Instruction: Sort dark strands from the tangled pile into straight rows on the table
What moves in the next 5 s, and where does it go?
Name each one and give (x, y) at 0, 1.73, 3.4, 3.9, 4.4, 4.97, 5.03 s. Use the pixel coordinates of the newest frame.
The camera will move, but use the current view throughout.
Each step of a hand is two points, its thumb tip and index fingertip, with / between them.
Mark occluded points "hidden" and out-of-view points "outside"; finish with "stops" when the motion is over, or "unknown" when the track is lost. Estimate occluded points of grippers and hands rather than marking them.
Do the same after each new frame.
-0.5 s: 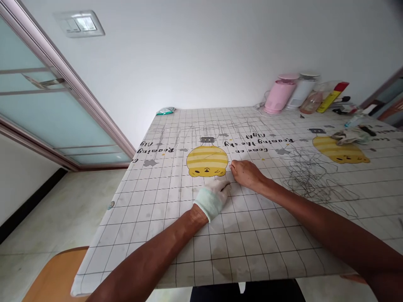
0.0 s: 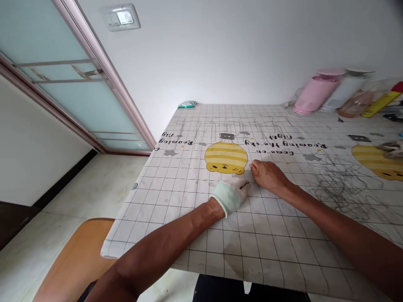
thin dark strand: (250, 168) (214, 132) hidden hidden hidden hidden hidden
thin dark strand: hidden hidden hidden (381, 202) outside (297, 176) (292, 175)
left hand: (248, 184)/(249, 187) (250, 187)/(248, 193) (233, 172)/(231, 175) (233, 173)/(231, 178) (234, 174)/(232, 179) (237, 164)/(237, 167) (240, 161)/(240, 165)
right hand: (252, 166)/(254, 172) (213, 135)/(215, 138) outside (395, 208)/(387, 205) outside (313, 168)/(317, 169) (304, 167)/(307, 167)

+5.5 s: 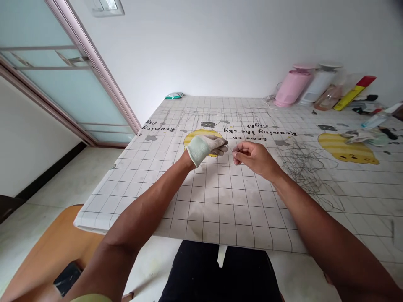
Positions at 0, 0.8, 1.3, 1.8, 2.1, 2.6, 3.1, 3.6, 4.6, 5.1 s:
thin dark strand: (231, 151) (231, 152) (231, 153) (233, 151) (230, 153) (234, 150) (231, 153) (229, 153) (222, 161) (222, 155)
left hand: (226, 139)/(226, 144) (231, 143)/(227, 156) (233, 150)/(227, 162) (233, 153)/(234, 155) (226, 155)/(233, 159) (222, 162)/(223, 168) unknown
right hand: (232, 154)/(234, 155) (232, 153)/(245, 167) (233, 154)/(245, 165) (237, 152)/(249, 164) (234, 155)/(246, 165) (241, 148)/(257, 158) (235, 154)/(250, 163) (236, 150)/(234, 159) (227, 166)/(224, 171) (230, 159)/(225, 161)

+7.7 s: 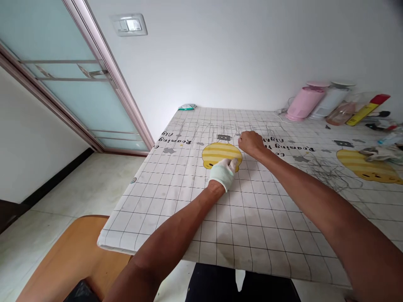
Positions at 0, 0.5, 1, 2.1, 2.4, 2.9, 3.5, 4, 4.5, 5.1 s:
thin dark strand: (239, 137) (228, 133) hidden hidden hidden hidden hidden hidden hidden hidden
thin dark strand: hidden hidden hidden hidden (308, 162) (346, 158) (284, 167) (262, 170) (257, 168) (257, 175)
left hand: (235, 159)/(236, 169) (237, 160)/(236, 169) (234, 160)/(234, 168) (231, 162)/(230, 167) (231, 162)/(230, 168) (232, 163)/(231, 170) (255, 165)/(252, 160) (256, 171)/(258, 174) (250, 163)/(248, 173) (253, 172)/(257, 164)
right hand: (241, 141)/(242, 143) (225, 140)/(229, 136) (251, 138)/(254, 144) (314, 160)/(310, 159) (313, 162)/(309, 160) (353, 156)/(359, 157) (298, 172)/(295, 172) (269, 171)/(267, 172) (272, 169)/(261, 172) (265, 177)/(258, 184)

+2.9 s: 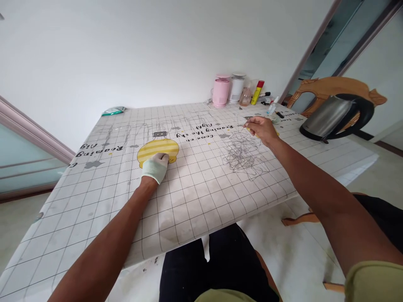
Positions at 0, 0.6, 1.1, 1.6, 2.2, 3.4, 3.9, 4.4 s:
thin dark strand: (242, 128) (195, 145) (185, 153) (179, 153) (181, 159) (182, 149) (187, 154) (186, 156)
left hand: (166, 156)/(168, 163) (177, 151)/(178, 147) (182, 155)/(185, 158) (175, 151)/(176, 160) (179, 157)/(183, 150) (162, 144)/(172, 148) (173, 171)/(178, 172) (180, 158)/(181, 160)
right hand: (244, 125)/(247, 125) (203, 146)/(205, 147) (185, 152)/(187, 153) (185, 149)/(182, 155) (182, 158)/(182, 166) (190, 152)/(193, 159) (192, 150)/(193, 157) (188, 155)/(189, 159)

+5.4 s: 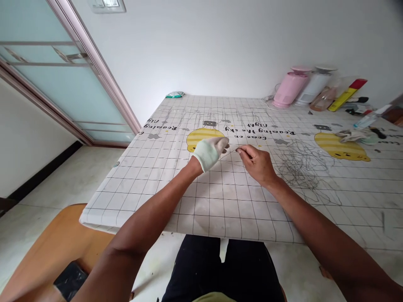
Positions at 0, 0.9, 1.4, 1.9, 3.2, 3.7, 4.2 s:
thin dark strand: (233, 150) (229, 149) (231, 154) (230, 155) (237, 150) (246, 138) (226, 122)
right hand: (239, 151)/(238, 155) (248, 145)/(243, 155) (245, 149)/(246, 160) (236, 157)/(237, 169) (242, 152)/(238, 155) (247, 138)/(248, 142) (228, 121)/(230, 120)

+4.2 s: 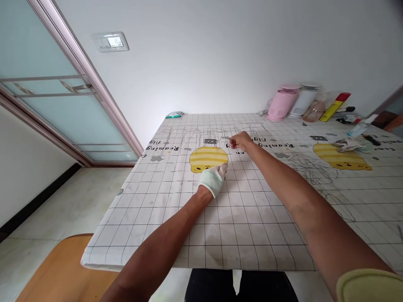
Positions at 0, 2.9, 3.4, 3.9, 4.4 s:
thin dark strand: hidden (354, 180) (245, 165) (238, 167) (241, 168)
left hand: (222, 175)/(225, 169) (227, 171)/(227, 172) (239, 167)/(241, 168) (227, 162)/(229, 164) (230, 167)/(232, 169)
right hand: (228, 139)/(230, 138) (358, 182)/(356, 182) (245, 165)/(248, 167) (247, 165)/(241, 169) (255, 159)/(246, 170)

